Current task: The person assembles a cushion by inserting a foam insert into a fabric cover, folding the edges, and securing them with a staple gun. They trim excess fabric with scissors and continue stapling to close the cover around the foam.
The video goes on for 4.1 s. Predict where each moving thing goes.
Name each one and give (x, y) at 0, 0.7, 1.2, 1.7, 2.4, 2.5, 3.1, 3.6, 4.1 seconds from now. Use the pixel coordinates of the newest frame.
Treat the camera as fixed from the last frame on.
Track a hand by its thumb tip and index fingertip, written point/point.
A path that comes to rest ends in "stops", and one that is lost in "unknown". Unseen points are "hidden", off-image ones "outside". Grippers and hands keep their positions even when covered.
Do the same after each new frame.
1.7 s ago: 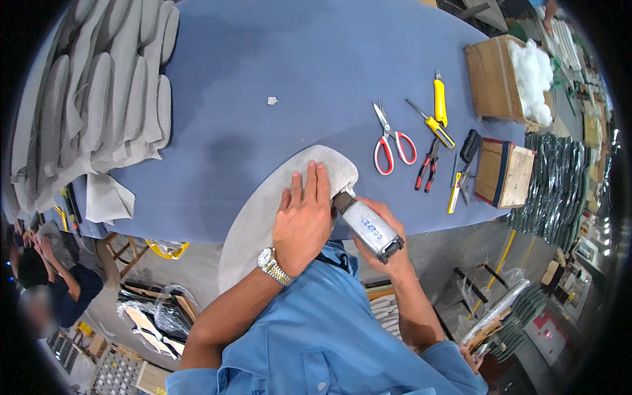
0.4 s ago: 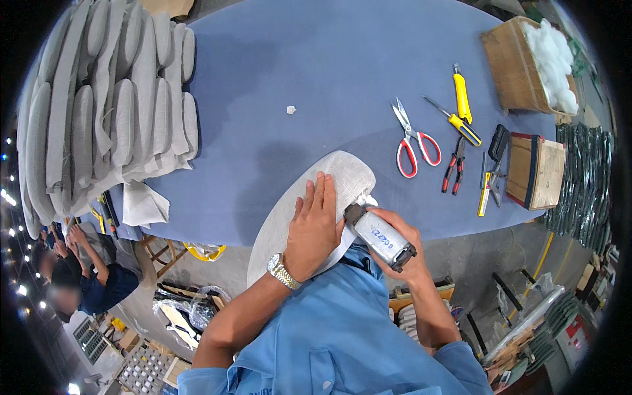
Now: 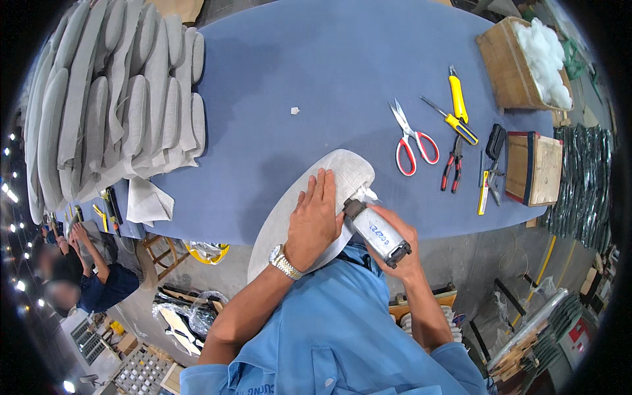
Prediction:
grey fabric-covered cushion: (291, 212) (291, 217) (305, 237) (292, 219) (297, 217) stops
silver pneumatic staple gun: (377, 233) (382, 231) (381, 227) (380, 238) (375, 233) (374, 235) (378, 243) (374, 251) (357, 242)
left hand: (335, 216)/(327, 171) (339, 217)/(337, 169) (341, 214)/(335, 175) (338, 222)/(323, 179) (335, 219)/(324, 178) (335, 219)/(324, 179) (336, 227)/(327, 181) (335, 227)/(326, 183) (318, 226)/(313, 183)
right hand: (365, 241)/(371, 205) (369, 243)/(370, 207) (368, 237)/(370, 207) (367, 249)/(369, 214) (366, 243)/(366, 211) (366, 246)/(367, 212) (366, 254)/(367, 218) (362, 259)/(363, 225) (351, 253)/(353, 219)

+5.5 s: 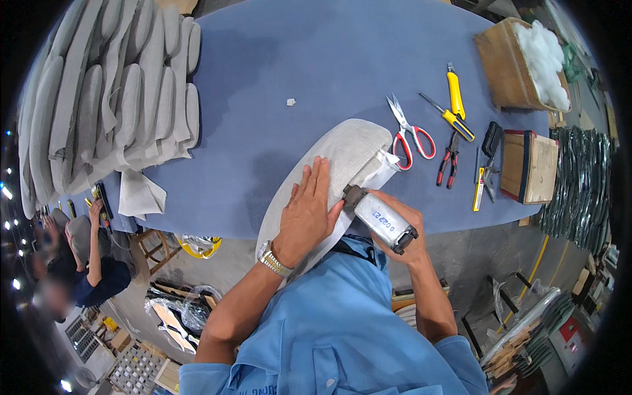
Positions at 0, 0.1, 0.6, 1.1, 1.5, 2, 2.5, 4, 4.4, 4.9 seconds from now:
grey fabric-covered cushion: (316, 188) (316, 187) (314, 186) (314, 185) (313, 185) (313, 200) (314, 192) (311, 194) (307, 192) (310, 208)
silver pneumatic staple gun: (381, 218) (382, 219) (380, 220) (379, 220) (375, 229) (368, 219) (368, 222) (366, 235) (366, 230) (379, 194)
left hand: (336, 205)/(322, 160) (337, 207)/(323, 161) (334, 204)/(323, 159) (334, 208)/(326, 159) (330, 210)/(324, 160) (315, 188)/(310, 152) (328, 214)/(312, 170) (324, 217)/(312, 170) (329, 218)/(318, 173) (322, 190)/(318, 155)
right hand: (369, 231)/(371, 192) (369, 231)/(371, 191) (370, 230)/(370, 192) (367, 234)/(368, 196) (364, 240)/(364, 200) (358, 234)/(359, 198) (356, 234)/(360, 199) (357, 242)/(356, 210) (357, 244)/(356, 211) (370, 209)/(374, 187)

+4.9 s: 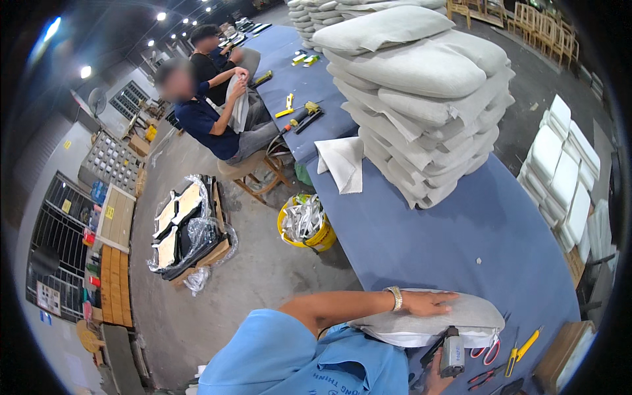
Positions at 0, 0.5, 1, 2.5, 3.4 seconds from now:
grey fabric-covered cushion: (425, 318) (431, 317) (444, 316) (439, 316) (437, 316)
silver pneumatic staple gun: (451, 353) (450, 355) (435, 359) (426, 362) (441, 354)
left hand: (449, 317)/(461, 301) (433, 337)/(452, 307) (421, 330)/(444, 300) (419, 331)/(446, 303) (444, 321)/(459, 294)
right hand: (438, 354)/(452, 347) (435, 357)/(450, 349) (423, 359)/(446, 343) (416, 361)/(438, 345) (431, 360)/(458, 347)

